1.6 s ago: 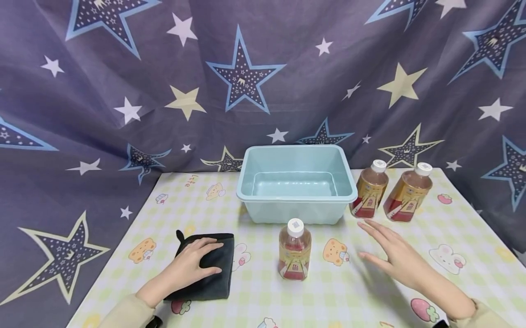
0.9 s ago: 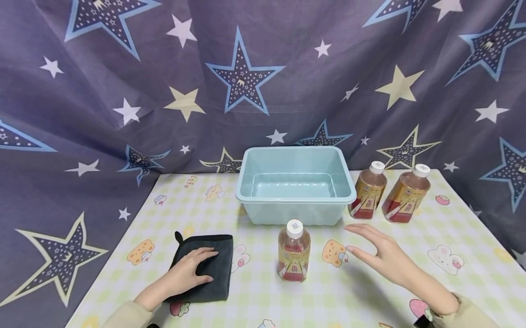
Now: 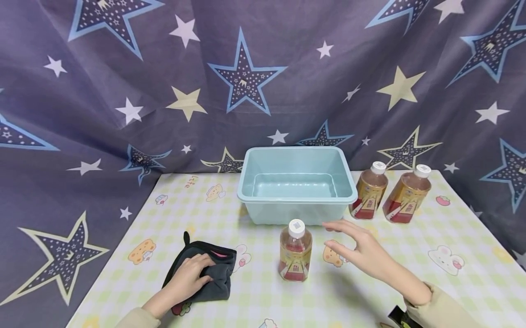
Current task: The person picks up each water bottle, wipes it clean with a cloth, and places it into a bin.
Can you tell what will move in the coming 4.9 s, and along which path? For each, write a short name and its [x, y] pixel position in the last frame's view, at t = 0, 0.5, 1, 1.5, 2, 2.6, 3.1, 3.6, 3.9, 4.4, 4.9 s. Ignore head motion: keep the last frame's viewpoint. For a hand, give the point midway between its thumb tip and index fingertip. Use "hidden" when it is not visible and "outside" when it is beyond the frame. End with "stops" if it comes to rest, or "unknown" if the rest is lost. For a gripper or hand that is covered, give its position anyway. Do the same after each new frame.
dark gray cloth: [204, 272] [207, 272] [214, 272] [229, 266] [246, 256] [262, 250] [270, 253] [271, 254] [270, 255] [268, 260] [263, 267]
left hand: [211, 271] [211, 268] [217, 260] [227, 253] [240, 242] [257, 236] [265, 241] [265, 243] [265, 244] [265, 247] [265, 253]
right hand: [318, 233] [305, 230] [296, 227] [291, 229] stops

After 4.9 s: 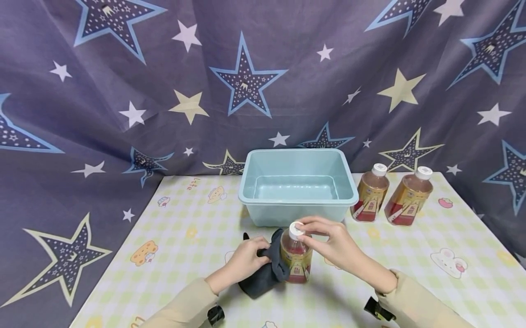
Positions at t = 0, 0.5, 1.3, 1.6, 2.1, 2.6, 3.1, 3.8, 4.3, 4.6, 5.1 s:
dark gray cloth: [264, 269] [260, 272] [263, 270] [265, 266] [269, 257] [267, 261] [265, 269] [262, 273] [261, 274] [260, 273] [265, 266]
left hand: [266, 254] [265, 260] [266, 256] [266, 252] [268, 243] [265, 249] [267, 253] [266, 260] [265, 261] [266, 260] [266, 252]

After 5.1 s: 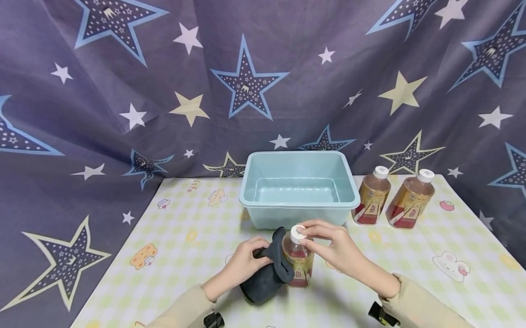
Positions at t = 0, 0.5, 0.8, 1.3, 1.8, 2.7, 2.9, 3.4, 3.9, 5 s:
dark gray cloth: [266, 270] [268, 262] [269, 264] [267, 269] [265, 275] [253, 274] stops
left hand: [267, 255] [267, 249] [266, 252] [267, 256] [266, 259] [254, 259] stops

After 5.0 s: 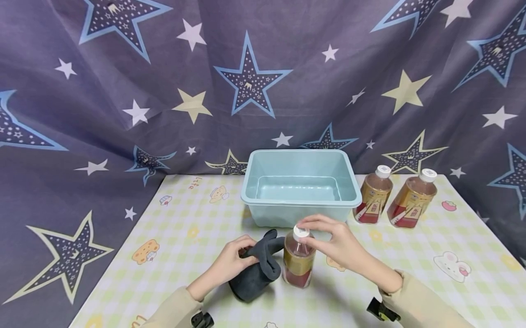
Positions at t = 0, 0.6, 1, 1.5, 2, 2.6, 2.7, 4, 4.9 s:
dark gray cloth: [256, 268] [262, 263] [267, 259] [273, 260] [273, 264] [271, 271] [270, 271] [267, 276] [271, 260]
left hand: [255, 254] [260, 248] [266, 244] [272, 247] [271, 250] [271, 255] [271, 255] [270, 259] [271, 246]

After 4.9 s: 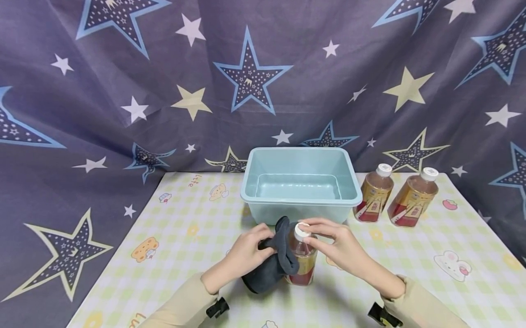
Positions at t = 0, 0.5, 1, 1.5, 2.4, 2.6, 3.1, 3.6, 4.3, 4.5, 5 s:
dark gray cloth: [270, 259] [272, 260] [270, 268] [265, 274] [268, 268] [270, 263] [271, 261] [270, 264] [267, 272] stops
left hand: [270, 244] [270, 246] [270, 253] [270, 257] [270, 252] [270, 249] [271, 246] [270, 250] [269, 256] stops

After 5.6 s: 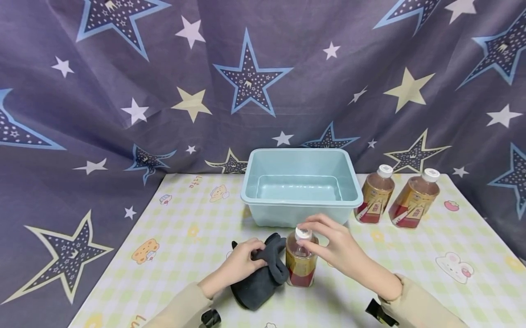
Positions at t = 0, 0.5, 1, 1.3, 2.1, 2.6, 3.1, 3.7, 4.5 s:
dark gray cloth: [260, 274] [259, 270] [259, 270] [260, 270] [261, 268] [265, 259] [272, 260] [272, 264] [267, 276]
left hand: [262, 256] [258, 255] [258, 255] [259, 255] [259, 254] [262, 248] [271, 247] [271, 250] [270, 260]

